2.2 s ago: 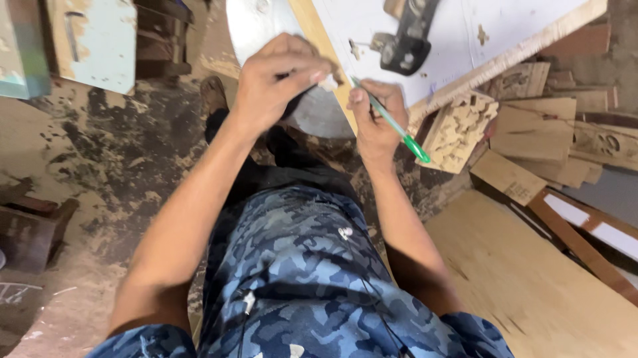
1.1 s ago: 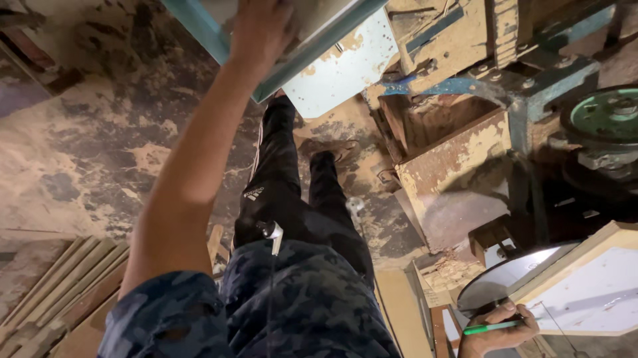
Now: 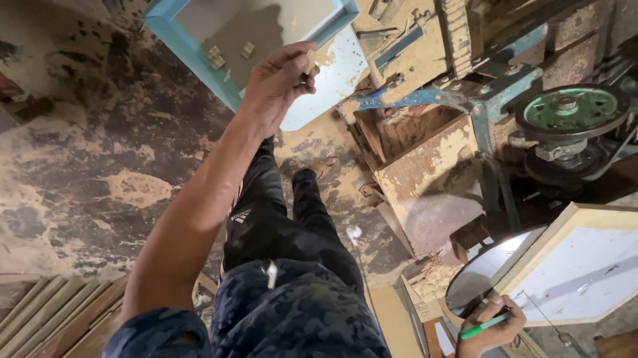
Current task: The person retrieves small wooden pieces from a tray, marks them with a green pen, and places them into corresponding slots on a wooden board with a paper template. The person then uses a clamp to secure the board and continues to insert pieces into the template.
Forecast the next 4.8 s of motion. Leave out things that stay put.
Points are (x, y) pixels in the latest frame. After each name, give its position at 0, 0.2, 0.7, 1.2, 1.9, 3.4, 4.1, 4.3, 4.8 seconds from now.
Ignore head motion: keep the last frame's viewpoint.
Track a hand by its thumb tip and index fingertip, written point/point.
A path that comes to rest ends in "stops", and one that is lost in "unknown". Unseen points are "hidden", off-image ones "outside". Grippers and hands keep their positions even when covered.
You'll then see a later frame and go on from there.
green pen: (484, 325) (469, 331) (328, 34) (320, 52) (313, 44) (327, 33) (330, 26) (366, 88) (493, 313)
small plain wooden piece: (310, 62) (293, 72) (272, 73) (271, 64) (236, 48) (234, 55) (237, 57) (279, 81) (485, 268)
left hand: (302, 61)/(312, 51) (292, 72)/(291, 61) (268, 78)/(268, 66) (257, 62)/(271, 58) (219, 45)/(228, 37) (226, 55)/(234, 50) (227, 57)/(235, 52) (274, 85)/(279, 72) (479, 272)/(484, 266)
right hand: (499, 297)/(501, 303) (488, 285)/(491, 286) (324, 21)/(332, 12) (331, 22)/(329, 10) (312, 15)/(317, 2) (337, 10)/outside outside (343, 52)/(349, 52) (498, 283)/(511, 286)

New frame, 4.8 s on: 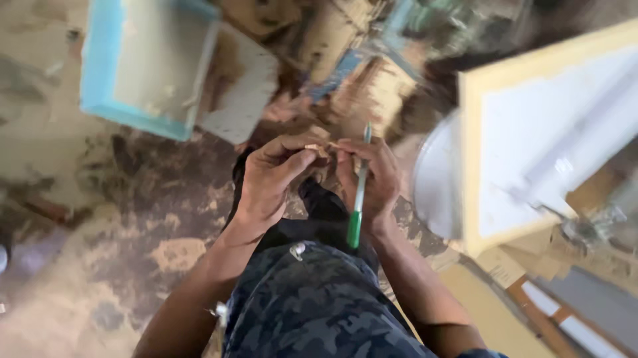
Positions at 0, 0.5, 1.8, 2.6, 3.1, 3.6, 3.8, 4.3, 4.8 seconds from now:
green pen: (361, 187) (497, 267) (500, 288) (499, 288) (500, 287) (502, 286) (499, 283) (491, 271) (493, 265)
small plain wooden piece: (313, 148) (446, 210) (480, 257) (480, 258) (478, 258) (477, 255) (475, 253) (466, 244) (471, 246)
small wooden piece with white paper face: (334, 146) (482, 228) (475, 259) (475, 259) (475, 260) (473, 258) (470, 255) (461, 242) (459, 230)
left hand: (307, 156)/(314, 147) (449, 213)/(449, 206) (462, 262)/(478, 259) (464, 262)/(476, 258) (465, 262)/(476, 260) (464, 260)/(472, 257) (462, 257)/(471, 254) (458, 247)/(462, 242) (458, 247)/(463, 241)
right hand: (341, 153)/(346, 145) (479, 231)/(502, 232) (473, 260)/(491, 264) (471, 260)/(494, 265) (470, 262)/(492, 261) (471, 259)/(489, 258) (469, 256)/(488, 255) (462, 247)/(475, 242) (468, 239)/(469, 231)

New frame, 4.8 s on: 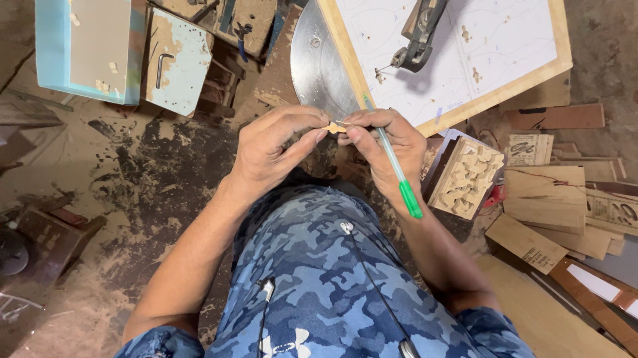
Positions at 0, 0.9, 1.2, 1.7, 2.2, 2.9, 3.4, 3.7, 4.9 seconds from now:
green pen: (393, 159) (378, 169) (366, 173) (384, 171) (359, 181) (367, 182) (369, 182) (368, 184) (379, 172)
small plain wooden piece: (335, 128) (317, 137) (321, 144) (318, 147) (317, 147) (325, 148) (326, 150) (325, 151) (312, 141)
small wooden piece with white paper face: (342, 123) (336, 146) (327, 147) (343, 136) (322, 148) (327, 152) (327, 154) (326, 156) (323, 139)
left hand: (323, 133)/(320, 122) (311, 122)/(323, 124) (320, 129)/(329, 136) (310, 152)/(314, 141) (313, 152)/(318, 140) (317, 156)/(315, 146) (320, 160)/(318, 149) (322, 160)/(316, 147) (305, 140)/(310, 134)
right hand: (354, 132)/(356, 123) (345, 146)/(353, 138) (334, 148)/(339, 141) (346, 144)/(354, 136) (332, 154)/(334, 147) (333, 154)/(341, 144) (336, 156)/(339, 147) (335, 156)/(340, 149) (331, 147)/(328, 147)

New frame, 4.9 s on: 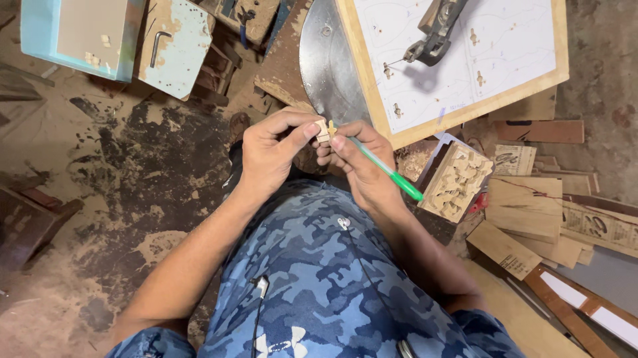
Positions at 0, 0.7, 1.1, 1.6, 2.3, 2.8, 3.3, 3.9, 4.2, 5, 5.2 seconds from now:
green pen: (385, 168) (283, 142) (157, 103) (128, 114) (128, 109) (126, 88) (129, 88) (121, 81) (81, 42) outside (107, 27)
small plain wooden piece: (321, 130) (238, 122) hidden hidden (55, 54) hidden hidden hidden hidden hidden hidden
small wooden piece with white paper face: (332, 129) (249, 117) (127, 92) (113, 109) (115, 106) (112, 86) (116, 87) (108, 81) (52, 33) outside outside
left hand: (313, 128)/(319, 123) (221, 120)/(223, 117) (68, 81)/(81, 82) (103, 81)/(98, 74) (16, 50)/(27, 44) (62, 75)/(64, 79) unknown
right hand: (339, 138)/(335, 138) (251, 126)/(255, 121) (131, 95)/(137, 92) (116, 111)/(119, 106) (118, 104)/(121, 100) (116, 86)/(118, 80) (119, 87)/(122, 82) (112, 81)/(114, 76) (69, 17)/(63, 29) outside (89, 4)/outside

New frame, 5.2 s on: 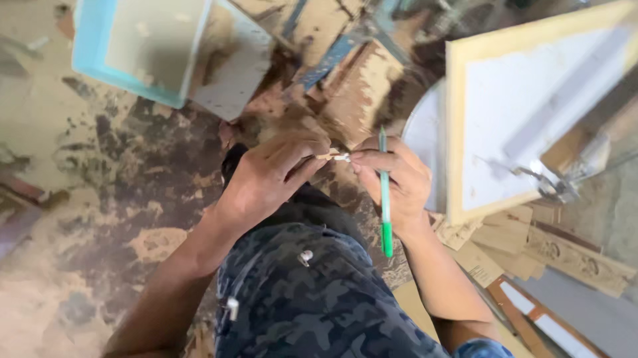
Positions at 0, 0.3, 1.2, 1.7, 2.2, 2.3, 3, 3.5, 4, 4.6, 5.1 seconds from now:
green pen: (385, 193) (455, 233) (474, 253) (478, 263) (480, 269) (478, 268) (479, 267) (483, 270) (472, 264) (463, 265) (454, 242)
small wooden piece with white paper face: (342, 157) (423, 199) (444, 222) (448, 234) (451, 239) (449, 238) (448, 236) (454, 242) (446, 236) (438, 237) (418, 214)
small plain wooden piece: (326, 156) (428, 195) (438, 217) (447, 228) (454, 238) (452, 236) (457, 247) (456, 248) (448, 241) (445, 249) (436, 231)
left hand: (324, 162)/(322, 148) (415, 203)/(424, 193) (429, 222)/(436, 215) (432, 231)/(445, 228) (438, 243)/(461, 242) (433, 241)/(458, 242) (444, 253)/(463, 254) (447, 247)/(463, 242) (440, 244)/(454, 231) (435, 248)/(444, 241) (424, 231)/(435, 226)
right hand: (357, 164)/(361, 159) (429, 204)/(439, 200) (445, 226)/(458, 221) (447, 234)/(466, 233) (451, 235)/(470, 238) (450, 234)/(468, 237) (445, 242)/(461, 237) (451, 247)/(467, 246) (440, 237)/(464, 234) (431, 242)/(452, 242) (421, 227)/(423, 207)

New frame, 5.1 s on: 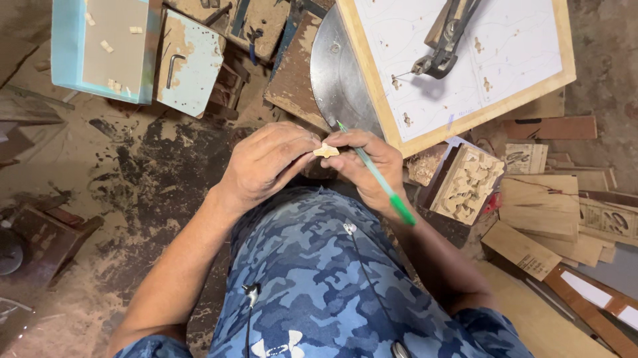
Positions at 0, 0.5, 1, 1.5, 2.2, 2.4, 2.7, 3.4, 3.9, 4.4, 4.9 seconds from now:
green pen: (377, 174) (375, 173) (373, 176) (374, 175) (368, 173) (369, 176) (362, 178) (382, 158) (378, 163) (374, 155) (372, 181)
small wooden piece with white paper face: (329, 148) (328, 147) (319, 147) (322, 148) (321, 139) (320, 138) (320, 136) (324, 149) (322, 145) (313, 137) (319, 147)
small plain wooden piece: (324, 152) (324, 152) (309, 134) (316, 135) (316, 142) (315, 141) (316, 141) (319, 148) (318, 148) (318, 149) (313, 144)
left hand: (317, 156)/(314, 144) (311, 154)/(312, 143) (295, 136)/(296, 127) (303, 139)/(302, 129) (309, 143)/(310, 134) (310, 146)/(309, 132) (310, 146)/(310, 136) (312, 149)/(315, 133) (312, 151)/(312, 140) (307, 156)/(310, 146) (303, 146)/(305, 139)
right hand: (336, 163)/(334, 140) (333, 156)/(333, 142) (329, 155)/(332, 145) (332, 155)/(335, 144) (329, 147)/(333, 138) (328, 147)/(333, 137) (325, 148)/(330, 139) (334, 142)/(330, 145) (329, 141)/(328, 140) (327, 138)/(326, 136) (333, 152)/(334, 141)

